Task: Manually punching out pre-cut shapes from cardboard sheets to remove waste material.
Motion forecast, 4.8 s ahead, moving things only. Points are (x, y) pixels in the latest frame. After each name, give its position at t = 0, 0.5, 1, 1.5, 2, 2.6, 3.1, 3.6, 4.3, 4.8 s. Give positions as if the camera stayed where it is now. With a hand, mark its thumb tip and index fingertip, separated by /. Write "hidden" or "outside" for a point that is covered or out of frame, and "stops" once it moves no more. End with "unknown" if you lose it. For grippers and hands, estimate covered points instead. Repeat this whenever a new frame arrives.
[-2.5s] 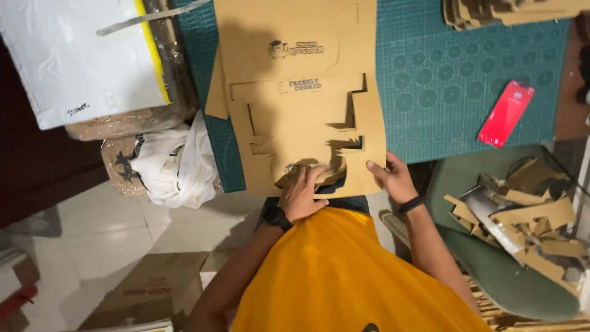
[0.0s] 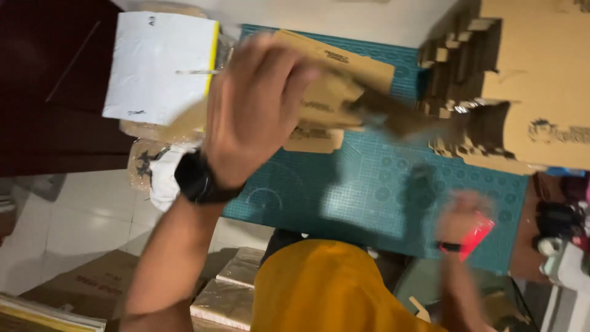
stack of die-cut cardboard sheets: (323, 92) (312, 118) (303, 139) (296, 157) (301, 153) stops
printed cardboard box blank: (313, 136) (308, 128) (370, 195) (484, 281) (436, 279) outside outside (438, 296) outside outside
right hand: (480, 204)/(469, 208) (320, 177)/(325, 156) (352, 251)/(358, 222) outside (512, 288)/(506, 291) (500, 276)/(490, 284) (467, 279)/(462, 270) (455, 278)/(454, 270) outside (424, 219)/(430, 204)

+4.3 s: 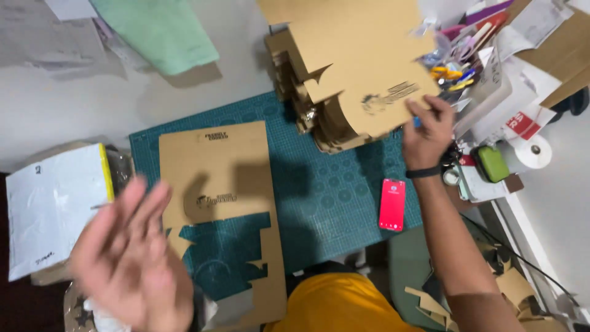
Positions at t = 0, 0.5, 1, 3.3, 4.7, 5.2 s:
stack of die-cut cardboard sheets: (221, 214) (221, 214) (221, 214) (221, 214) (165, 237) (109, 263)
printed cardboard box blank: (360, 53) (353, 78) stops
right hand: (407, 113)/(410, 104) (306, 210)/(304, 196) (230, 320)/(219, 322) (304, 239)/(294, 238) (310, 220)/(310, 218) (269, 248)/(275, 212)

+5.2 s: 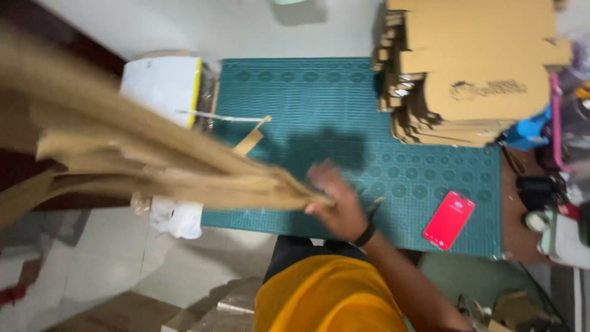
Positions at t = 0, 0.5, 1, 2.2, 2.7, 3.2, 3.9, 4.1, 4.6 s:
stack of die-cut cardboard sheets: (175, 161) (282, 148) (307, 151) (314, 151) (319, 152) (320, 151) (315, 152) stops
right hand: (307, 206)/(326, 176) (336, 206)/(337, 215) (341, 200)/(348, 205) (347, 252)/(347, 218) (348, 253)/(352, 224) (350, 253)/(356, 227) (340, 251)/(353, 225) (340, 250)/(353, 226) (344, 256)/(353, 226)

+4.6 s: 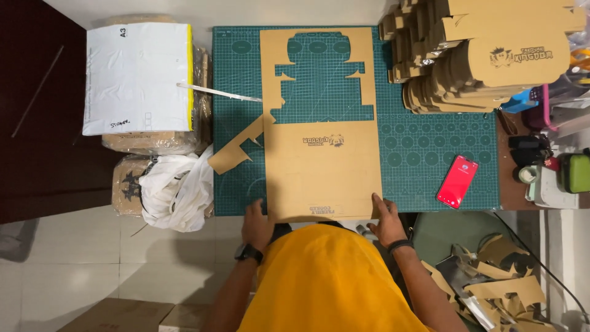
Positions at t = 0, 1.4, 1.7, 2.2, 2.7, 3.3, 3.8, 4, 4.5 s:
stack of die-cut cardboard sheets: (321, 125) (322, 122) (324, 120) (320, 121) (319, 121) (328, 120) (331, 120) (323, 126) (313, 135)
left hand: (276, 213)/(261, 200) (283, 184)/(277, 189) (292, 183)/(284, 190) (274, 170)/(275, 180) (276, 207)/(268, 217) (274, 205)/(281, 207) (284, 210)/(292, 211) (281, 219)/(286, 217) (349, 210)/(339, 185)
right hand: (368, 224)/(374, 194) (286, 186)/(293, 193) (289, 184)/(292, 190) (292, 190)/(300, 192) (289, 196)/(306, 193) (313, 189)/(315, 198) (331, 195)/(335, 198) (351, 187)/(348, 193) (377, 213)/(371, 227)

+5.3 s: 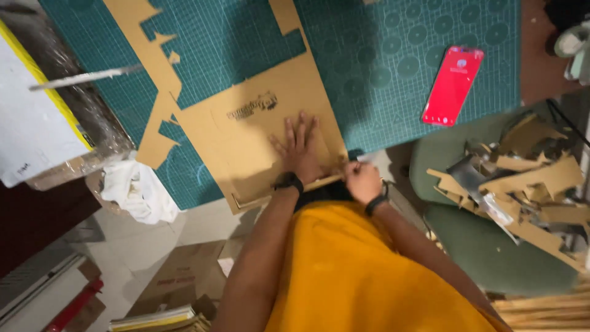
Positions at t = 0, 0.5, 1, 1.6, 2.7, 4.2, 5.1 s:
stack of die-cut cardboard sheets: (245, 88) (244, 92) (246, 92) (239, 96) (237, 90) (241, 93) (180, 110)
left hand: (335, 173)/(315, 119) (326, 184)/(312, 130) (322, 185)/(306, 133) (307, 175)/(288, 120) (303, 158)/(283, 106) (301, 124)/(265, 77) (291, 130)/(274, 105)
right hand: (346, 166)/(345, 175) (330, 159)/(342, 168) (333, 168)/(338, 167) (319, 154)/(319, 162) (302, 118)/(300, 146) (303, 113)/(313, 125) (213, 130)/(230, 108)

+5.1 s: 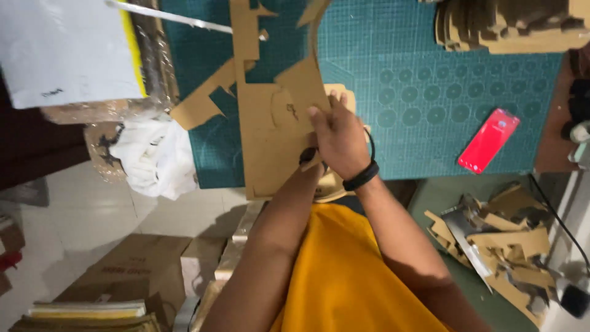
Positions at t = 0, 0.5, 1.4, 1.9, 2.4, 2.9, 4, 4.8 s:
stack of die-cut cardboard sheets: (281, 85) (315, 84) (326, 89) (328, 89) (313, 92) (317, 88) (329, 85) (322, 81)
left hand: (345, 138)/(338, 110) (267, 117)/(235, 101) (275, 121)/(269, 127) (279, 118)/(271, 131) (252, 143)/(247, 132) (252, 142)/(249, 137) (276, 150)/(271, 145) (274, 137)/(277, 149)
right hand: (311, 112)/(323, 98) (376, 118)/(379, 117) (285, 118)/(286, 130) (286, 110)/(286, 127) (266, 147)/(273, 164) (264, 143)/(275, 156) (288, 162)/(289, 175) (289, 161)/(293, 171)

